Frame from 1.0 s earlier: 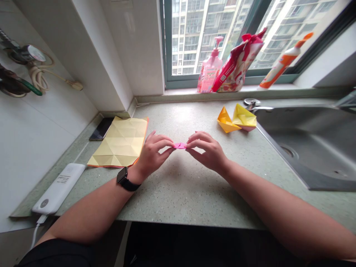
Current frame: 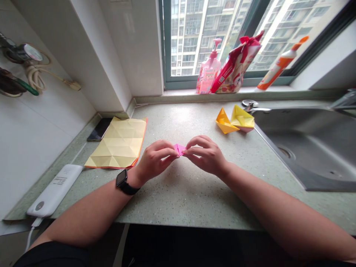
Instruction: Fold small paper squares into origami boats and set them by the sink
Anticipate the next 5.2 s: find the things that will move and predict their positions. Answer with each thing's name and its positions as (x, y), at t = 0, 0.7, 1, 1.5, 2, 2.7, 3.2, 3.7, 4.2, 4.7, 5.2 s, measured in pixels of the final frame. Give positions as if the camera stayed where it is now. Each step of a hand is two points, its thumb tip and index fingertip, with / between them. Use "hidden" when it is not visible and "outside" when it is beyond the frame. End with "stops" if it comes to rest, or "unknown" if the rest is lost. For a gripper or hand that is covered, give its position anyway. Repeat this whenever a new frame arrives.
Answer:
pink origami boat: (180, 150) (180, 152) (180, 151) (181, 147) (184, 135) (180, 141) (178, 140) (174, 142) (181, 147) (183, 152) (182, 147)
left hand: (179, 157)/(179, 157) (178, 158)/(180, 158) (178, 158)/(179, 160) (171, 146)/(168, 148) (158, 133)/(157, 136) (180, 158)/(180, 151) (172, 150)/(177, 151) (175, 152)/(176, 149) (176, 156)/(182, 150) (176, 153)/(175, 151) (176, 154)/(179, 144)
right hand: (183, 153)/(184, 156) (184, 154)/(186, 158) (183, 154)/(185, 159) (190, 144)/(191, 147) (204, 129)/(203, 131) (194, 141)/(194, 141) (188, 148)/(189, 142) (185, 151)/(182, 148) (185, 151)/(182, 151) (186, 152)/(184, 154) (185, 148)/(184, 145)

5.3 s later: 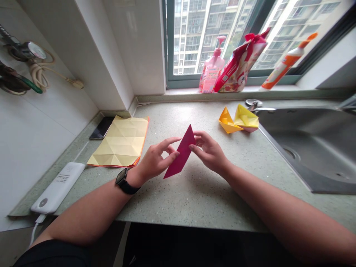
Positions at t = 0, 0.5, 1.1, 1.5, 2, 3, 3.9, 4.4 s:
pink origami boat: (181, 153) (180, 158) (181, 160) (180, 161) (181, 160) stops
left hand: (179, 153)/(182, 142) (177, 151)/(182, 152) (179, 156)/(181, 146) (180, 154)/(177, 140) (184, 163)/(176, 140) (180, 153)/(173, 136) (175, 147)/(173, 135) (166, 144)/(168, 137)
right hand: (188, 146)/(187, 138) (182, 154)/(178, 148) (181, 159)/(176, 149) (182, 159)/(176, 148) (183, 164)/(179, 155) (181, 176)/(181, 165) (182, 149)/(179, 151) (182, 146)/(179, 140)

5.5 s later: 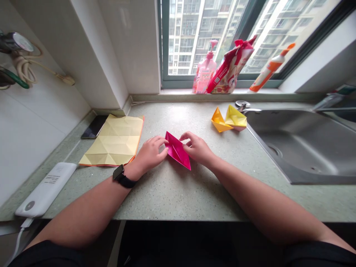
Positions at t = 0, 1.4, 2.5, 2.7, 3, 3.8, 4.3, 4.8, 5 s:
pink origami boat: (177, 151) (175, 150) (177, 148) (174, 148) (177, 147) (214, 101) (243, 94) (232, 105) (229, 109)
left hand: (167, 148)/(171, 146) (159, 152)/(168, 157) (160, 149)/(169, 154) (159, 150)/(166, 155) (159, 150)/(170, 152) (171, 151)/(176, 152) (207, 129)/(211, 125) (208, 126)/(212, 122) (207, 125)/(211, 123)
right hand: (183, 147)/(179, 143) (177, 143)/(180, 153) (178, 146)/(178, 147) (179, 146)/(179, 147) (180, 145)/(180, 147) (222, 103)/(217, 108) (255, 95)/(250, 95) (238, 104)/(235, 104) (233, 108)/(231, 108)

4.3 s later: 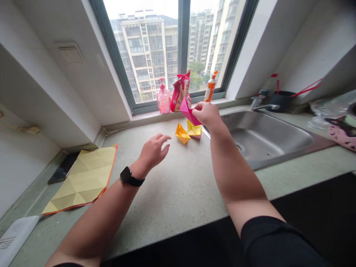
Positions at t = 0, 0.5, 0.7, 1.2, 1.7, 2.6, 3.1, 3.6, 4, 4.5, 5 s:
pink origami boat: (188, 113) (186, 120) (185, 124) (184, 128) (183, 128) (183, 131) (180, 132) (179, 133) (181, 133) (182, 133) (183, 135)
orange origami boat: (182, 134) (182, 134) (183, 135) (184, 137) (184, 138) (184, 140) (185, 141) (183, 141) (184, 141) (185, 141) (185, 143)
left hand: (167, 146)/(170, 142) (175, 141)/(178, 136) (175, 140)/(178, 138) (177, 138)/(179, 138) (178, 138)/(180, 138) (177, 138)/(179, 139) (176, 139)/(180, 136) (176, 138)/(176, 141) (175, 140)/(178, 139) (175, 140)/(179, 137) (179, 141)/(182, 139)
right hand: (195, 112)/(193, 112) (190, 120)/(189, 119) (188, 123)/(188, 123) (186, 127)/(187, 128) (185, 127)/(186, 128) (185, 133)/(186, 133) (182, 137)/(185, 136) (186, 135)/(187, 132) (187, 133)/(188, 131) (188, 125)/(190, 128) (191, 124)/(193, 127)

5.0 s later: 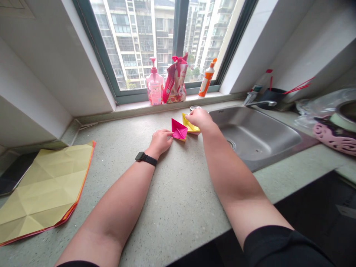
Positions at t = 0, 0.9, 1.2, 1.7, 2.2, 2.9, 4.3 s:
pale yellow creased paper sheet: (46, 189) (46, 189) (46, 189) (46, 189) (46, 189) (52, 180) (47, 174)
left hand: (172, 138)/(175, 135) (164, 136)/(172, 134) (153, 128)/(156, 131) (68, 139)/(66, 147) (53, 210)/(54, 203) (60, 216)/(60, 216) (35, 199)/(40, 202)
right hand: (187, 117)/(188, 121) (189, 112)/(189, 115) (164, 114)/(166, 121) (131, 164)/(128, 168) (133, 166)/(130, 170) stops

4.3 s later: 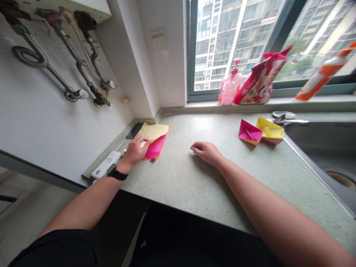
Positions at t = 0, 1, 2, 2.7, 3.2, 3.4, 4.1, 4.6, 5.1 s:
pale yellow creased paper sheet: (151, 133) (197, 147) (195, 149) (197, 147) (193, 147) (196, 147) (195, 148) (201, 155) (198, 148)
left hand: (149, 142)/(149, 144) (220, 182)/(227, 175) (214, 199)/(229, 181) (212, 199)/(229, 181) (213, 200)/(228, 181) (213, 199)/(229, 180) (213, 199)/(229, 182) (202, 154)/(207, 151) (208, 178)/(216, 166)
right hand: (193, 150)/(190, 152) (218, 141)/(219, 130) (184, 151)/(183, 139) (202, 126)/(205, 117) (187, 153)/(184, 143) (190, 141)/(191, 131) (200, 139)/(196, 137) (203, 142)/(196, 139) (204, 141)/(196, 138)

